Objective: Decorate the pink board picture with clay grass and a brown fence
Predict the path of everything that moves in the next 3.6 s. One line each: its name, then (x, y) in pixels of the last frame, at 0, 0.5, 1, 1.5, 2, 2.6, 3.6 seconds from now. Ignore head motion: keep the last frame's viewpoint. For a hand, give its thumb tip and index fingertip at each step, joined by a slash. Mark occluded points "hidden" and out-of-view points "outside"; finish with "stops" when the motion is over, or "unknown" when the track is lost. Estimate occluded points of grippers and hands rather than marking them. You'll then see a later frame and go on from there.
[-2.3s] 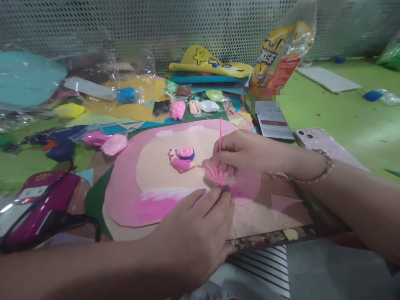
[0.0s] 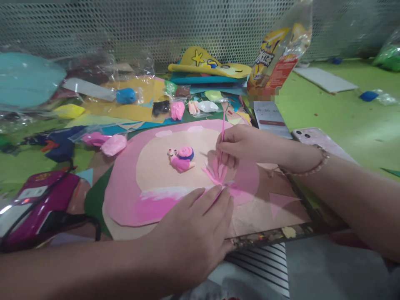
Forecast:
thin pink sculpting tool: (223, 136) (228, 120) (226, 131) (228, 137) (226, 142) (226, 140) (230, 140)
pink board picture with clay snail: (182, 171) (182, 171) (175, 169) (170, 169) stops
left hand: (235, 244)/(235, 204) (238, 251)/(241, 206) (234, 242)/(231, 206) (234, 242)/(234, 206) (238, 263)/(243, 217) (239, 262)/(243, 218) (239, 259)/(243, 216)
right hand: (223, 152)/(223, 163) (223, 138)/(224, 148) (226, 149)/(224, 159) (217, 158)/(220, 165) (218, 160)/(218, 164) (217, 158)/(217, 163) (218, 156)/(220, 161)

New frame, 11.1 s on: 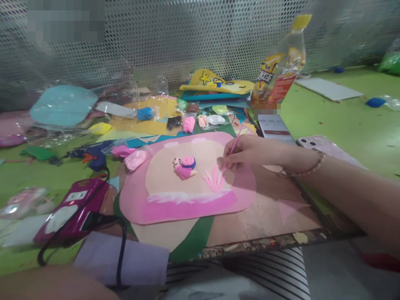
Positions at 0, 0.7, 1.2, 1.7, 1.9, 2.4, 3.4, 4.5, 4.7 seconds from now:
thin pink sculpting tool: (234, 146) (233, 144) (232, 148) (231, 158) (231, 158) (230, 159) (232, 158) (236, 160) (233, 165)
right hand: (219, 164)/(225, 169) (221, 160)/(221, 166) (224, 161)/(224, 163) (222, 168)/(216, 175) (223, 170)/(215, 178) (221, 171)/(213, 178) (223, 171)/(216, 180) (223, 172)/(215, 181) (220, 175)/(216, 184)

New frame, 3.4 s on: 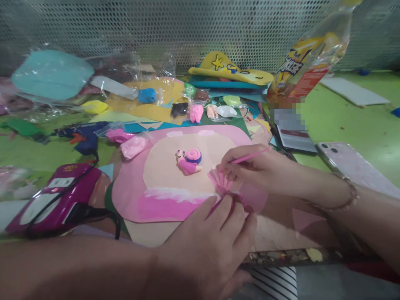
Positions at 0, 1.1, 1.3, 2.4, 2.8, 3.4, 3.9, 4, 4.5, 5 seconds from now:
thin pink sculpting tool: (246, 157) (250, 160) (247, 165) (246, 169) (244, 169) (247, 169) (245, 170) (247, 170) stops
right hand: (233, 171)/(224, 180) (233, 171)/(223, 181) (230, 175)/(225, 185) (231, 177)/(224, 185) (230, 175)/(221, 184) (231, 177)/(223, 186) stops

